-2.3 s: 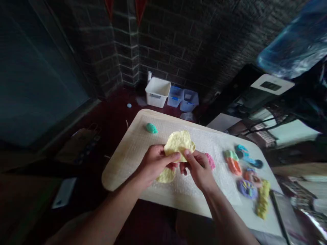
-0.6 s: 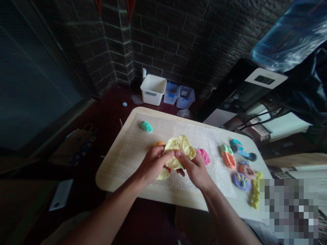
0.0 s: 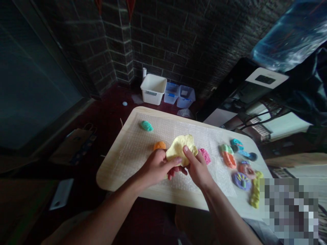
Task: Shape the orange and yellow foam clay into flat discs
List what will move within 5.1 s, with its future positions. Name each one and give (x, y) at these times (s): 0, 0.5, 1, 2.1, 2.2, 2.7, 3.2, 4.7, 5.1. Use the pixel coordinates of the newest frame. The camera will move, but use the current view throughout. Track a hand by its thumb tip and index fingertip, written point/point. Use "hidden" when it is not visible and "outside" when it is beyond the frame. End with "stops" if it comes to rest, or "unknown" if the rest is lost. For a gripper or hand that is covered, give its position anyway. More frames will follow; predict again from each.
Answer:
pale yellow foam clay disc: (181, 150) (185, 143) (185, 144) (180, 148) (180, 148) (158, 154) (152, 168) (191, 169) (196, 172)
orange foam clay: (160, 146) (160, 146) (160, 146) hidden hidden hidden hidden (162, 141) (162, 157)
left hand: (185, 158)/(177, 168) (183, 153)/(176, 164) (178, 148)/(173, 162) (172, 146)/(168, 156) (172, 147)/(168, 156) (145, 133)/(171, 133) (159, 146)/(185, 148) (170, 145)/(165, 136) (174, 141)/(165, 153)
right hand: (182, 147)/(177, 163) (181, 152)/(180, 166) (180, 156)/(182, 167) (174, 157)/(172, 155) (175, 156)/(173, 157) (169, 183)/(171, 146) (145, 181)/(146, 145) (205, 181)/(203, 170) (199, 184)/(194, 175)

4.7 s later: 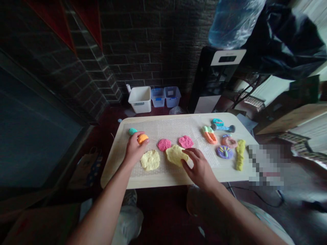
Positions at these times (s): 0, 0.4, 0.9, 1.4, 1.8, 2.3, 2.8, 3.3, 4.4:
pale yellow foam clay disc: (177, 155) (177, 155) (166, 157) stops
orange foam clay: (143, 139) (137, 149) (147, 143) (147, 142) (147, 142) (150, 139) (151, 135) (150, 135) (150, 140)
left hand: (149, 140)/(145, 135) (142, 135)/(138, 145) (142, 131)/(149, 139) (143, 133)/(147, 140) (143, 129)/(148, 139) (147, 129)/(151, 136) (151, 137)/(152, 139) (150, 135)/(152, 136) (152, 140)/(154, 141)
right hand: (183, 159)/(181, 151) (171, 161)/(167, 156) (145, 147)/(147, 139) (141, 146)/(144, 142) (144, 146)/(143, 143) (148, 139)/(151, 138) (153, 137)/(152, 133) (150, 138)/(151, 134) (152, 138)/(154, 145)

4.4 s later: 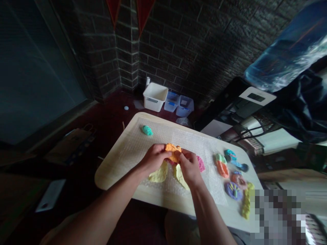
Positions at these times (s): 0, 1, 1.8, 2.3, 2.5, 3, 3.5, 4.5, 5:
left hand: (174, 153)/(175, 155) (173, 149)/(173, 148) (171, 144)/(171, 147) (171, 145)/(173, 147) (173, 147)/(171, 140) (176, 143)/(173, 153) (175, 143)/(173, 149) (177, 154)/(173, 150) (180, 153)/(178, 147)
right hand: (175, 151)/(173, 158) (172, 153)/(170, 154) (175, 150)/(175, 148) (173, 152)/(177, 142) (174, 150)/(175, 148) (181, 147)/(175, 149) (181, 146)/(179, 146) (174, 154)/(174, 154) (181, 157)/(176, 154)

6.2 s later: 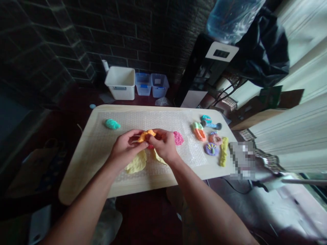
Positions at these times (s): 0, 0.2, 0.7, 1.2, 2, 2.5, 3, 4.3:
orange foam clay: (146, 136) (147, 135) (143, 140) (141, 132) (144, 135) (146, 139) (143, 138) (142, 142)
left hand: (150, 141)/(146, 132) (149, 140)/(147, 133) (146, 138)/(147, 137) (141, 134)/(141, 134) (145, 138)/(144, 130) (144, 138)/(146, 137) (144, 139)/(142, 135) (140, 133)/(135, 143)
right hand: (145, 136)/(145, 136) (146, 135)/(146, 135) (145, 133)/(146, 139) (142, 138)/(146, 128) (141, 140)/(144, 136) (146, 135)/(145, 138) (143, 137)/(144, 135) (134, 147)/(137, 145)

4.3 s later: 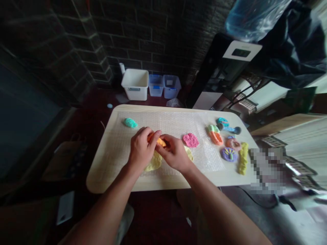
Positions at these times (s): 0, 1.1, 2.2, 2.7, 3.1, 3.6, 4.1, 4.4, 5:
orange foam clay: (159, 142) (143, 138) (161, 140) (153, 138) (158, 135) (159, 150) (160, 142) (163, 146) (157, 137)
left hand: (159, 133)/(153, 142) (136, 128)/(139, 131) (157, 133)/(158, 144) (147, 125)/(149, 136) (162, 136)/(157, 127) (163, 136)/(159, 140) (162, 138)/(159, 133) (164, 139)/(161, 138) (159, 132)/(156, 130)
right hand: (152, 146)/(155, 145) (140, 148)/(149, 135) (159, 147)/(160, 150) (152, 147)/(153, 139) (160, 142)/(162, 135) (162, 144)/(160, 148) (160, 142)/(159, 140) (164, 137)/(163, 140) (164, 139)/(163, 140)

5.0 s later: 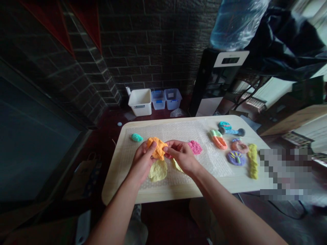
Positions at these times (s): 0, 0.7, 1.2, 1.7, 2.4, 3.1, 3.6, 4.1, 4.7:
orange foam clay: (157, 148) (160, 153) (164, 152) (166, 154) (161, 154) (162, 151) (158, 140) (162, 143) (162, 145)
left hand: (158, 143)/(158, 142) (167, 152)/(166, 148) (165, 147)/(164, 149) (162, 145)/(166, 153) (154, 141)/(161, 154) (158, 142)/(166, 153) (155, 140)/(156, 142) (161, 143)/(160, 138) (160, 142)/(161, 142)
right hand: (163, 148)/(164, 150) (162, 150)/(163, 152) (166, 143)/(166, 145) (167, 142)/(169, 149) (163, 139)/(165, 150) (162, 139)/(164, 155) (158, 148)/(162, 136) (159, 147)/(160, 142) (166, 142)/(166, 142)

